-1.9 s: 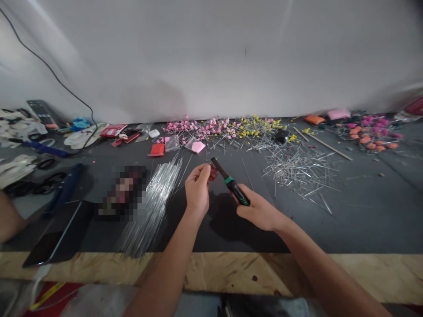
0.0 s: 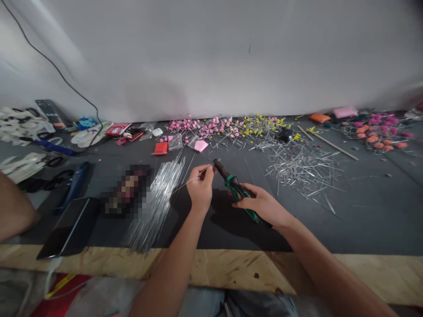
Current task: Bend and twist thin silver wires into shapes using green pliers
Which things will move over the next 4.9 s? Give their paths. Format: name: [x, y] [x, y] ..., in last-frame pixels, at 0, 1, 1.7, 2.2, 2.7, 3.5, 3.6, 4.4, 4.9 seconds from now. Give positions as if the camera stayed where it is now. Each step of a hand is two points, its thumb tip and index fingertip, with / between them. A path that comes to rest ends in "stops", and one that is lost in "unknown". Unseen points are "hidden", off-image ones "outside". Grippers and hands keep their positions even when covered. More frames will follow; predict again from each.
green-handled pliers: [235, 187] [232, 198] [235, 203] [234, 199] [234, 189] [237, 188] [235, 187] [235, 183] [230, 189]
long thin silver wire: [198, 175] [192, 183] [192, 182] [193, 182] [196, 174] [197, 175] [197, 174] [193, 168] [192, 176]
right hand: [239, 203]/[232, 194] [240, 209]/[235, 205] [240, 211]/[235, 201] [239, 208]/[234, 199] [235, 202]/[230, 194] [236, 204]/[231, 196] [237, 203]/[231, 194] [241, 195]/[232, 180] [240, 201]/[232, 188]

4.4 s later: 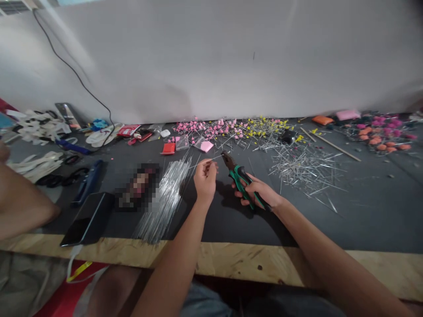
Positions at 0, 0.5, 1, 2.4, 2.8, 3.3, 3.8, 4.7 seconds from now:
green-handled pliers: [241, 179] [237, 183] [241, 183] [250, 172] [250, 172] [250, 172] [250, 172] [268, 171]
long thin silver wire: [200, 166] [199, 174] [204, 180] [220, 175] [222, 178] [221, 175] [219, 174] [216, 166]
left hand: [214, 165]/[211, 161] [219, 166]/[217, 161] [223, 170]/[224, 168] [236, 176]/[231, 175] [241, 180]/[237, 178] [244, 182]/[245, 179] [241, 176]/[240, 175] [231, 169]/[231, 169]
right hand: [245, 192]/[237, 178] [244, 197]/[237, 186] [248, 203]/[241, 196] [254, 182]/[254, 172] [250, 181]/[248, 180] [249, 181]/[248, 182] [252, 178]/[251, 175] [266, 181]/[268, 169]

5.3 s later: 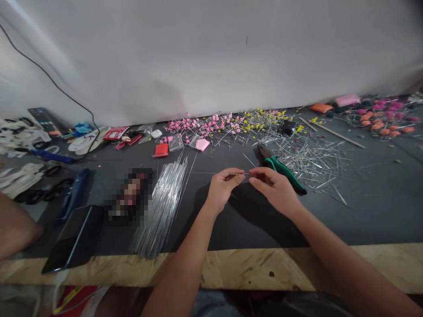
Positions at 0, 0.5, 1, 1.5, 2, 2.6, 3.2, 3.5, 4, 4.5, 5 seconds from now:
right hand: [254, 179]/[251, 172] [251, 179]/[249, 180] stops

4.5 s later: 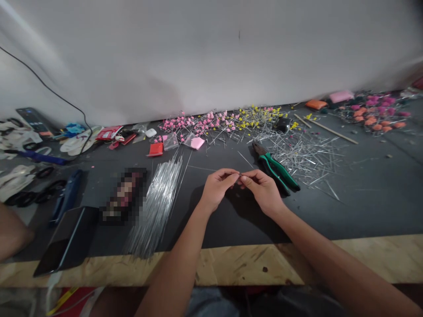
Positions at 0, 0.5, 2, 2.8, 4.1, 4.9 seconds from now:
long thin silver wire: [213, 171] [212, 178] [212, 181] [212, 172] [214, 179] [242, 215]
left hand: [239, 176]/[239, 175] [240, 177]/[239, 177] [239, 178]/[239, 176] [234, 174]/[235, 171] [237, 179]/[237, 178] [245, 189]/[245, 193]

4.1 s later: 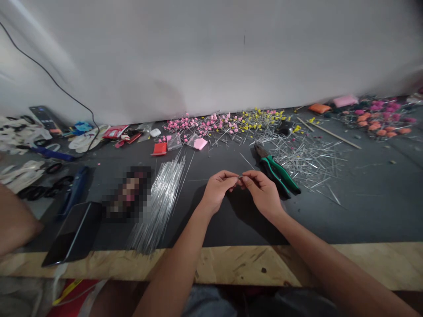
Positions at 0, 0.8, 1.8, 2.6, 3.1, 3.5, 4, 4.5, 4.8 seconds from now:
long thin silver wire: [215, 179] [243, 215] [237, 216] [233, 216] [233, 215] stops
left hand: [238, 180]/[239, 178] [246, 190]/[246, 194] [242, 196]/[245, 196] stops
right hand: [244, 178]/[243, 176] [246, 182]/[242, 181] [242, 183]/[243, 187] stops

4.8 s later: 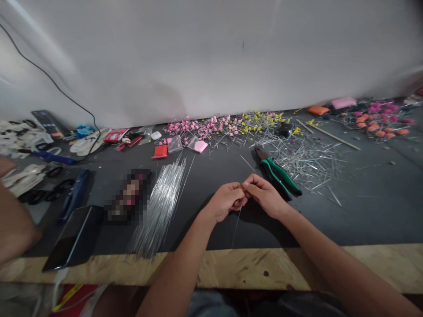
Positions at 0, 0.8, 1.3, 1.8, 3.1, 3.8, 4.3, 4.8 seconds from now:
green-handled pliers: [273, 168] [273, 168] [273, 168] [273, 168] [272, 171] [293, 170] [288, 173] [294, 177]
long thin silver wire: [238, 218] [239, 215] [238, 216] [231, 190] [238, 191] [236, 181] [240, 172] [211, 155]
short thin silver wire: [247, 164] [247, 164] [247, 164] [247, 164] [247, 164] [247, 164] [247, 164] [242, 184]
left hand: [244, 198]/[244, 196] [246, 193]/[244, 194] [246, 187]/[244, 192] [223, 171]/[225, 173] [226, 193]/[233, 180] [225, 179]/[229, 179] [221, 178]/[225, 178] [200, 170]/[205, 165]
right hand: [245, 184]/[246, 189] [247, 182]/[245, 184] [246, 183]/[242, 182] [243, 184]/[239, 181] [268, 181]/[271, 169] [291, 178]/[293, 168] [277, 177]/[274, 171] [248, 183]/[243, 175]

